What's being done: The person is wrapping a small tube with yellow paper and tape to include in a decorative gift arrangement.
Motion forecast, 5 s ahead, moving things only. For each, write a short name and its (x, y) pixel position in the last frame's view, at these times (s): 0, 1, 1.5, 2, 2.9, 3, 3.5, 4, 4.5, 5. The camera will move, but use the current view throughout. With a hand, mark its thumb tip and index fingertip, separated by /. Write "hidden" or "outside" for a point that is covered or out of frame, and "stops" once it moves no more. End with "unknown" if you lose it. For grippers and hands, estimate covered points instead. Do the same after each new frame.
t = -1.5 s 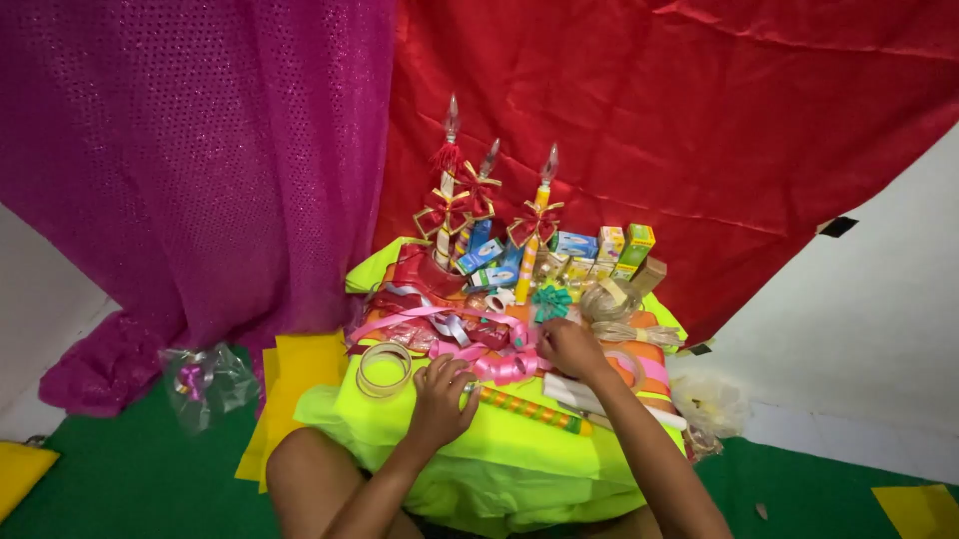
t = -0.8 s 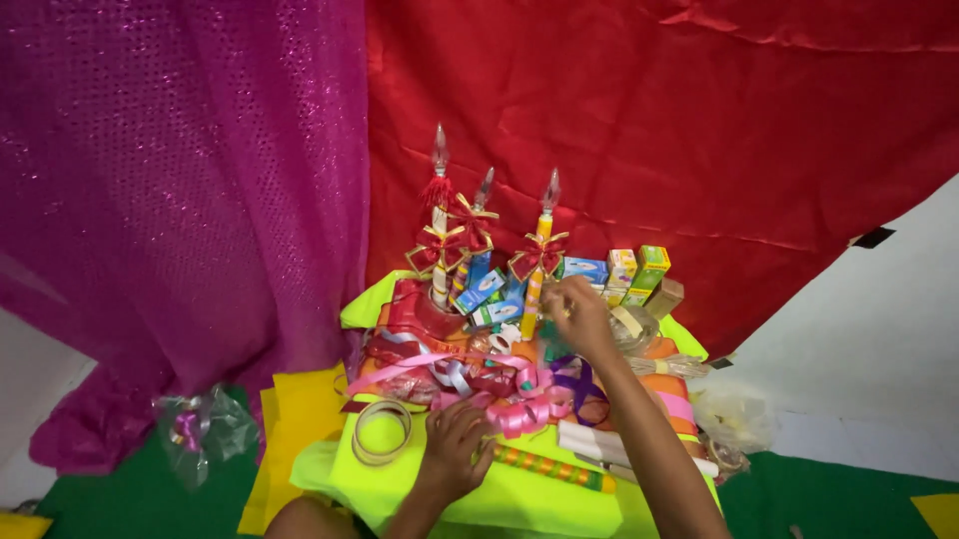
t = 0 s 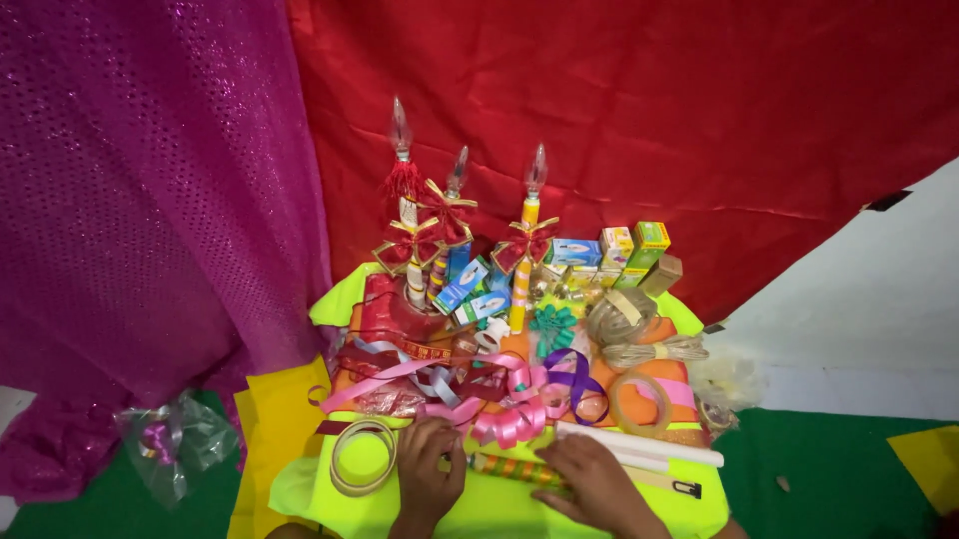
yellow-green striped tube with candle bulb: (498, 466) (502, 452) (502, 469) (506, 464) (556, 413) (553, 414) (504, 425) (500, 454) (499, 462) (505, 478)
left hand: (457, 440)/(457, 439) (480, 482)/(487, 472) (467, 471)/(470, 466) (455, 477)/(444, 469) (529, 482)/(531, 466) (510, 471)/(514, 448) (489, 453)/(495, 436) (507, 522)/outside (487, 488)/(470, 513) (488, 482)/(471, 505)
right hand: (531, 495)/(533, 454) (541, 482)/(548, 461) (534, 493)/(538, 466) (537, 489)/(534, 465) (531, 460)/(539, 442) (528, 464)/(536, 445) (514, 477)/(522, 455) (557, 490)/(546, 460) (552, 497)/(549, 473) (549, 462)/(544, 451)

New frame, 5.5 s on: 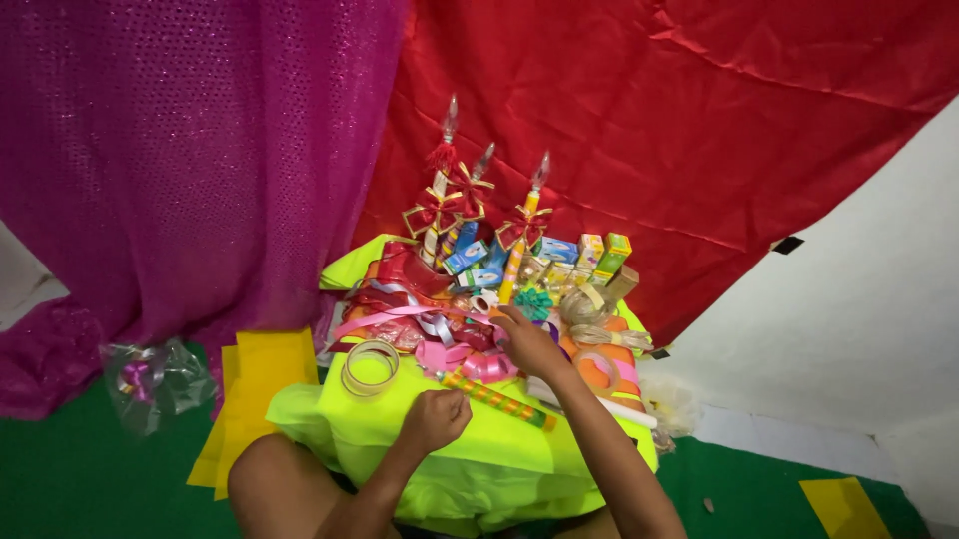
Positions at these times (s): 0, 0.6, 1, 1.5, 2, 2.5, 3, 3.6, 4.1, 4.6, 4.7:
yellow-green striped tube with candle bulb: (484, 394) (484, 394) (474, 388) (602, 240) (573, 235) (569, 224) (560, 222) stops
long white tube: (616, 409) (616, 409) (616, 409) (616, 409) (616, 409) (616, 409) (616, 409) (616, 409) (616, 409) (616, 409) (592, 399)
left hand: (465, 400)/(448, 417) (465, 403)/(448, 418) (454, 402)/(436, 420) (471, 395)/(452, 416) (474, 396)/(465, 408) (474, 394)/(457, 408) (473, 394)/(458, 408) (474, 391)/(457, 406) (475, 403)/(462, 417) stops
right hand: (502, 342)/(490, 321) (486, 367)/(486, 362) (488, 406)/(481, 379) (588, 257)/(597, 248) (559, 251)/(569, 241) (555, 241)/(564, 234) (548, 240)/(559, 232) (550, 239)/(563, 233) (575, 311)/(560, 315) (620, 411)/(615, 407) (633, 418)/(627, 403)

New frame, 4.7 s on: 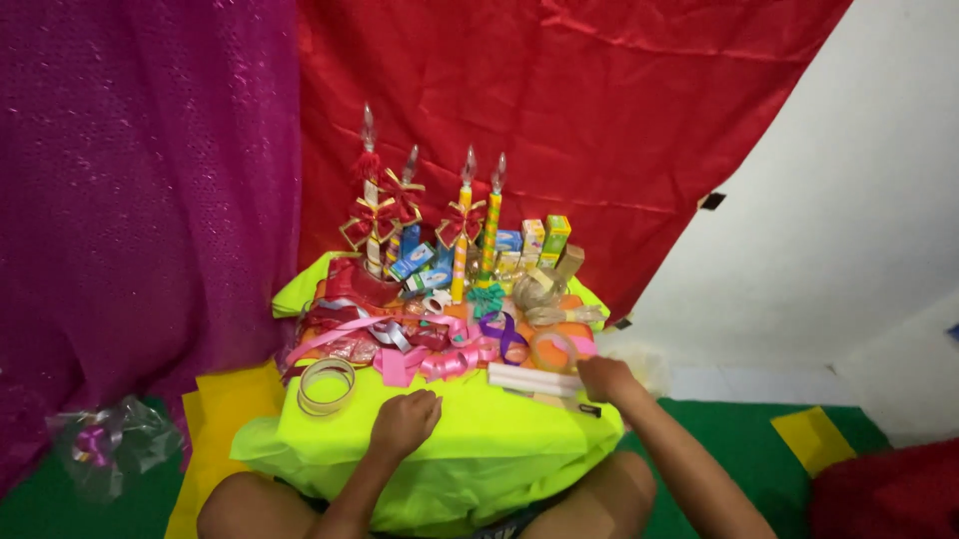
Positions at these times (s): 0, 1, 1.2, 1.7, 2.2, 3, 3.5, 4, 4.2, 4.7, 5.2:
long white tube: (550, 377) (421, 377) (418, 385) (421, 368) (399, 363) (404, 377) stops
left hand: (438, 401)/(426, 415) (401, 361)/(422, 353) (346, 354)/(370, 346) (334, 355)/(347, 348) (393, 363)/(391, 355) (403, 374)/(398, 369) (403, 376)/(397, 368) (388, 371)/(384, 366) (387, 371)/(385, 366) (391, 372)/(388, 367) (394, 377)/(395, 372)
right hand: (591, 388)/(584, 375) (461, 416)/(451, 402) (457, 407)/(446, 398) (497, 363)/(473, 363) (483, 386)/(490, 364) (469, 398)/(470, 390) (481, 388)/(478, 387) (513, 369)/(511, 367) (513, 370)/(508, 370) (538, 373)/(532, 369) (571, 404)/(575, 400)

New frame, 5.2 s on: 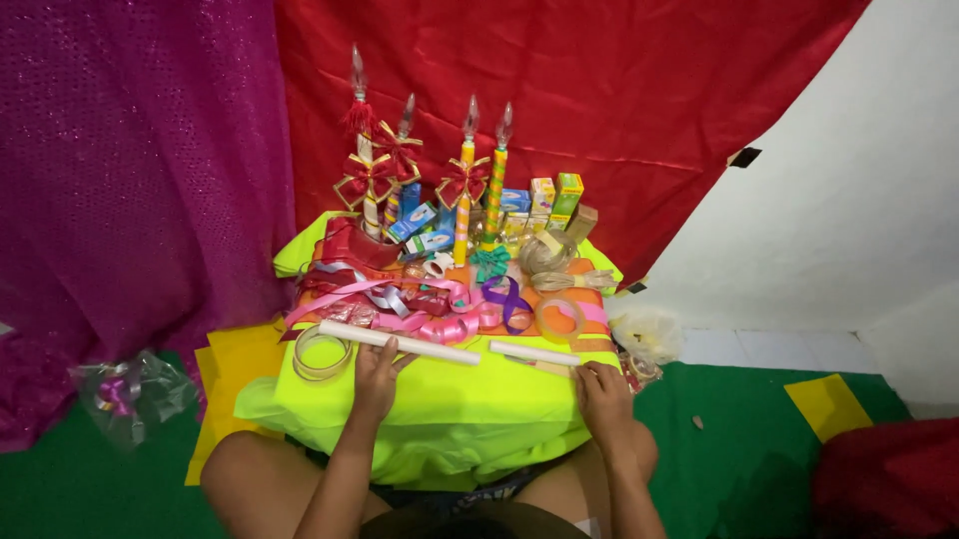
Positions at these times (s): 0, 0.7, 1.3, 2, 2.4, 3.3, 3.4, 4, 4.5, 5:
long white tube: (400, 343) (405, 343) (441, 358) (453, 364) (459, 369) (475, 368) stops
left hand: (394, 342)/(395, 336) (396, 342)/(393, 337) (404, 346)/(413, 341) (371, 346)/(413, 341) (414, 359)/(423, 354) (428, 356)/(430, 350) (427, 357)/(428, 353) (420, 340)/(421, 337) (418, 339)/(420, 336) (418, 347)/(421, 343)
right hand: (576, 372)/(580, 368) (530, 383)/(532, 371) (483, 380)/(477, 367) (481, 388)/(475, 368) (484, 385)/(479, 363) (554, 285)/(549, 281) (563, 272)/(562, 267) (516, 249)/(508, 242) (522, 296)/(533, 294) (548, 326)/(557, 332)

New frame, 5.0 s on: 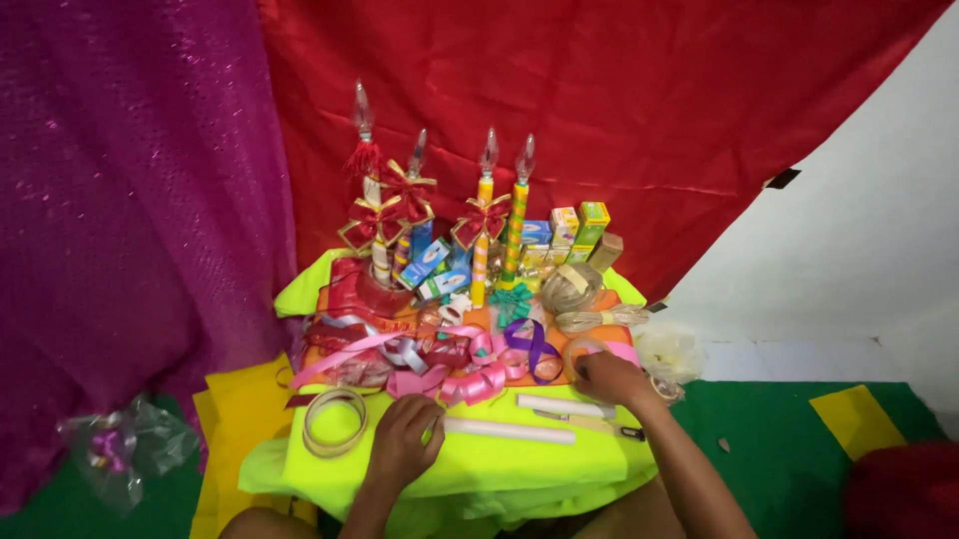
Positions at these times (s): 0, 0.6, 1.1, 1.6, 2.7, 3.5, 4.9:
curled pink ribbon: (474, 385) (474, 385) (474, 385) (474, 385) (474, 385) (474, 385) (447, 391)
left hand: (439, 418)/(441, 414) (461, 436)/(454, 417) (461, 439)/(451, 418) (447, 421)/(435, 423) (445, 422)/(432, 431) (448, 408)/(424, 391) (442, 422)/(439, 423)
right hand: (577, 379)/(587, 385) (505, 450)/(504, 428) (500, 452)/(501, 433) (502, 451)/(504, 437) (509, 449)/(511, 438) (507, 452)/(509, 439) (456, 403)/(446, 396)

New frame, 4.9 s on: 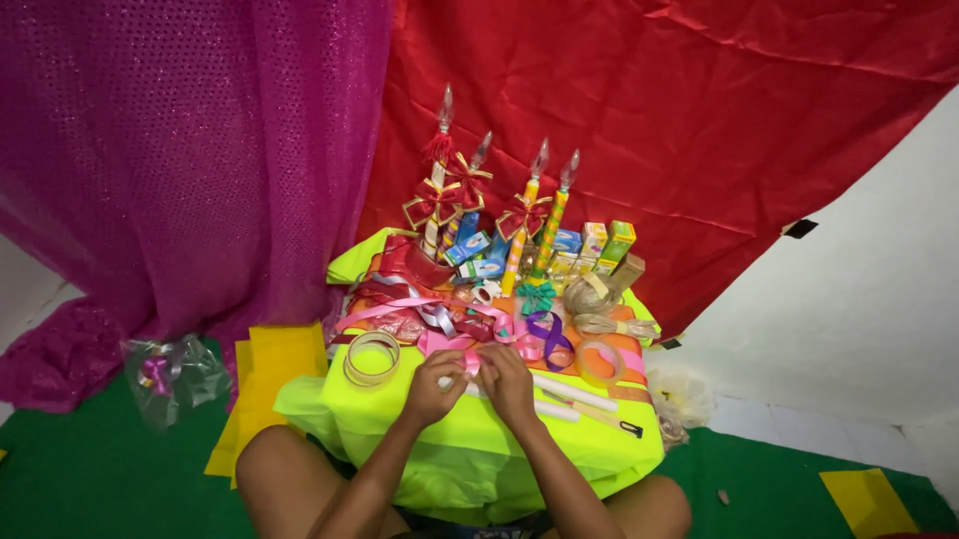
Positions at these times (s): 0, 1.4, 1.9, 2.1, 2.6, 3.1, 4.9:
yellow paper sheet: (279, 374) (279, 374) (279, 374) (279, 374) (279, 374) (279, 374) (275, 397)
left hand: (468, 376)/(465, 378) (447, 363)/(455, 348) (439, 363)/(454, 349) (451, 365)/(455, 333) (454, 364)/(448, 339) (283, 403)/(276, 395) (287, 407)/(280, 421)
right hand: (483, 362)/(476, 353) (491, 371)/(486, 367) (550, 463)/(530, 458) unknown

